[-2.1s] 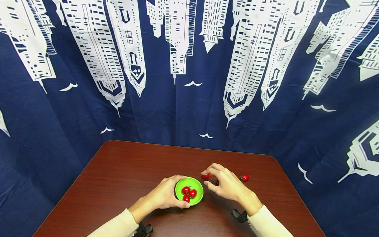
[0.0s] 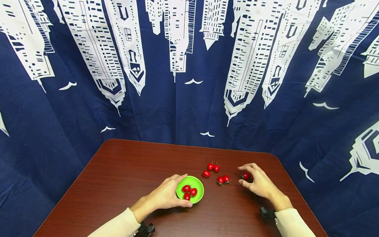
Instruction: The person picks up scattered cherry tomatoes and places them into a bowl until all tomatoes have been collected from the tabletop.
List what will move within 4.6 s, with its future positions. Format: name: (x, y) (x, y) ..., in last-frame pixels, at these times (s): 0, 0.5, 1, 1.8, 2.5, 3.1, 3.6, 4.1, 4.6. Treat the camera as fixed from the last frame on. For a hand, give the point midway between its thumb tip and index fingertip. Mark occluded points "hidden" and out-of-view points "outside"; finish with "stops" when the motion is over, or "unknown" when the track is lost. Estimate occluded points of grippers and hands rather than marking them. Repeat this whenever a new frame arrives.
red cherry tomato: (246, 176) (246, 176) (244, 178) (242, 176) (233, 175) (221, 176) (212, 179) (203, 185) (197, 188)
right hand: (242, 175) (244, 176) (244, 178) (242, 177) (234, 175) (222, 177) (212, 181) (203, 188) (197, 191)

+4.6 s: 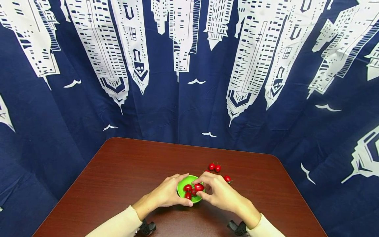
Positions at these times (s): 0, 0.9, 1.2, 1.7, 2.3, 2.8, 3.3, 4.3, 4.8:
red cherry tomato: (199, 188) (194, 198) stops
right hand: (199, 190) (200, 189) (202, 187) (209, 182) (221, 178) (226, 181) (227, 181) (233, 179) (232, 176)

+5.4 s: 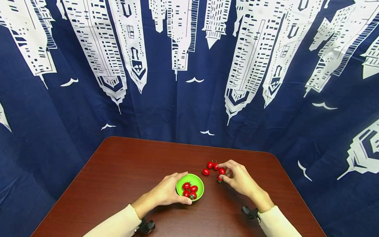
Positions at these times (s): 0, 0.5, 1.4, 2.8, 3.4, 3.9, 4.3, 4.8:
red cherry tomato: (222, 171) (213, 171) (192, 176) (181, 189) stops
right hand: (223, 172) (213, 172) (193, 178) (189, 179) (197, 178) (203, 176) (210, 175) (219, 176)

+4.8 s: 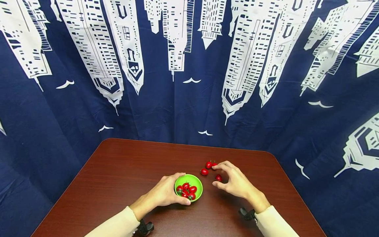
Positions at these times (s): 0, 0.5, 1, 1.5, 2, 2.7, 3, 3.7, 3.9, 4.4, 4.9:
red cherry tomato: (219, 178) (219, 178) (219, 178) (218, 178) (218, 178) (216, 178) (214, 178) (206, 177) (205, 177) (198, 177) (193, 176)
right hand: (217, 176) (219, 178) (219, 179) (220, 180) (220, 180) (218, 180) (216, 179) (208, 179) (207, 178) (199, 179) (195, 178)

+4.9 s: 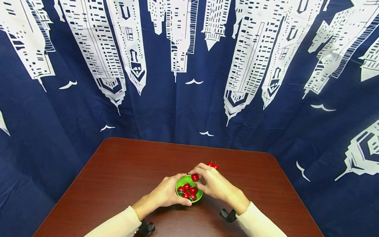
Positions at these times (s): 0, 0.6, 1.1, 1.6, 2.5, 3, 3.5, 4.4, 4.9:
right hand: (197, 180) (196, 179) (199, 177) (204, 171) (211, 172) (209, 172) (208, 174) stops

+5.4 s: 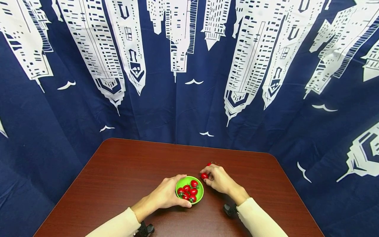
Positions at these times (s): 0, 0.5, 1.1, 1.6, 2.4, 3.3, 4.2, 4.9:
red cherry tomato: (204, 176) (203, 174) (199, 175) (196, 175) (191, 177) (184, 185) stops
right hand: (207, 176) (206, 175) (201, 175) (199, 176) (194, 178) (197, 177) (209, 171) (216, 169)

